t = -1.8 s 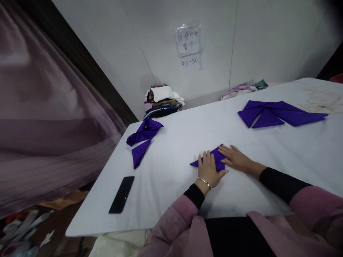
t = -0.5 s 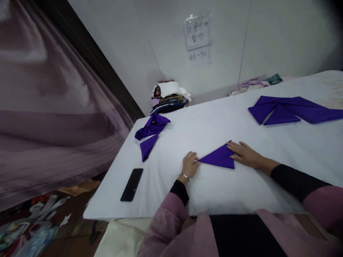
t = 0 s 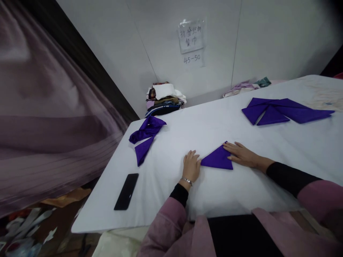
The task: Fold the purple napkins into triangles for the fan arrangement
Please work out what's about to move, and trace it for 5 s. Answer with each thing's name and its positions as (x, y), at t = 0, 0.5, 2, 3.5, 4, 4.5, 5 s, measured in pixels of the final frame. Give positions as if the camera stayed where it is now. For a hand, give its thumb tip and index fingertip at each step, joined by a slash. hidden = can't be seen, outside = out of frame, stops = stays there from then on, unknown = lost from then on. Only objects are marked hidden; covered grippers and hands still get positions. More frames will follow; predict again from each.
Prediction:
left hand: (199, 160)/(202, 157) (227, 168)/(221, 153) (230, 163)/(226, 151) (223, 142)/(225, 142) (222, 142)/(224, 143) (223, 143)/(224, 141) (229, 150)/(229, 146)
right hand: (228, 158)/(221, 147) (228, 157)/(221, 147) (208, 148)/(207, 139) (226, 143)/(230, 146) stops

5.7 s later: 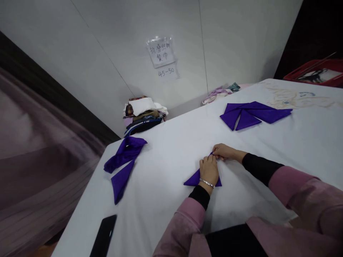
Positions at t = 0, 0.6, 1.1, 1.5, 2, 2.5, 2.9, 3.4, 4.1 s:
left hand: (216, 162)/(217, 158) (215, 162)/(216, 157) (217, 169)/(215, 159) (218, 167)/(214, 158) (217, 167)/(213, 158) (216, 167)/(213, 158) (217, 168)/(213, 157) (218, 167)/(213, 157) (211, 167)/(210, 157)
right hand: (213, 154)/(213, 153) (216, 159)/(209, 154) (216, 159)/(208, 153) (215, 156)/(209, 154) (210, 152)/(209, 154) (210, 152)/(209, 152) (210, 151)/(211, 152) (207, 149)/(206, 145) (199, 158)/(196, 151)

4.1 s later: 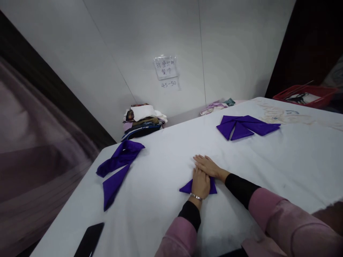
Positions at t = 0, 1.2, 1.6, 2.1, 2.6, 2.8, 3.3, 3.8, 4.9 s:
left hand: (207, 175)/(207, 164) (192, 191)/(180, 181) (204, 186)/(190, 173) (193, 193)/(180, 182) (180, 192)/(181, 186) (181, 193)/(184, 190) (187, 197)/(189, 195) (184, 196)/(190, 193) (185, 198)/(189, 197)

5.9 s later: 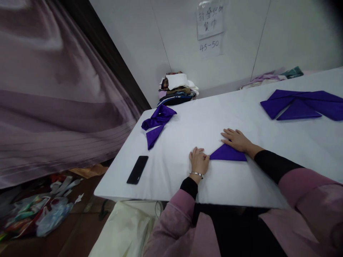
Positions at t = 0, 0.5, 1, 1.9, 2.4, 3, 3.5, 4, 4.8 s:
left hand: (208, 156)/(209, 160) (208, 157)/(209, 161) (206, 159)/(209, 158) (208, 158)/(210, 158) (206, 157)/(208, 158) (204, 158)/(206, 159) (205, 158)/(206, 159) (203, 158)/(204, 159) (202, 158)/(203, 160)

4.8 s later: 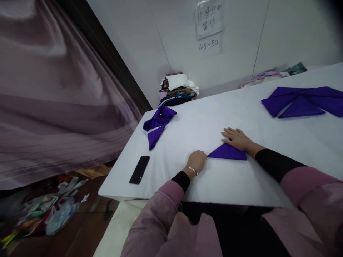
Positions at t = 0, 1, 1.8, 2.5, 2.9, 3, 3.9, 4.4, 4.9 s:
left hand: (203, 158)/(204, 159) (230, 155)/(228, 146) (243, 158)/(230, 141) (244, 160)/(228, 143) unknown
right hand: (223, 140)/(220, 134) (223, 140)/(220, 134) (226, 139)/(220, 133) (237, 123)/(236, 118) (234, 144)/(231, 135) (233, 145)/(230, 136) (230, 143)/(229, 133) (225, 153)/(225, 139) (236, 150)/(236, 137)

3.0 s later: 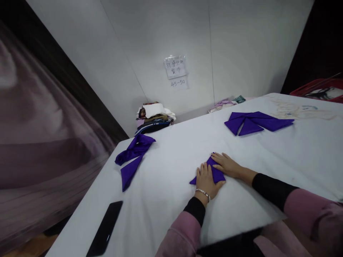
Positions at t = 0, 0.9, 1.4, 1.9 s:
left hand: (225, 181)/(209, 165) (204, 165)/(203, 161) (204, 166)/(202, 160) (207, 170)/(206, 167)
right hand: (213, 167)/(209, 158) (210, 166)/(207, 155) (208, 177)/(206, 162) (216, 173)/(214, 158)

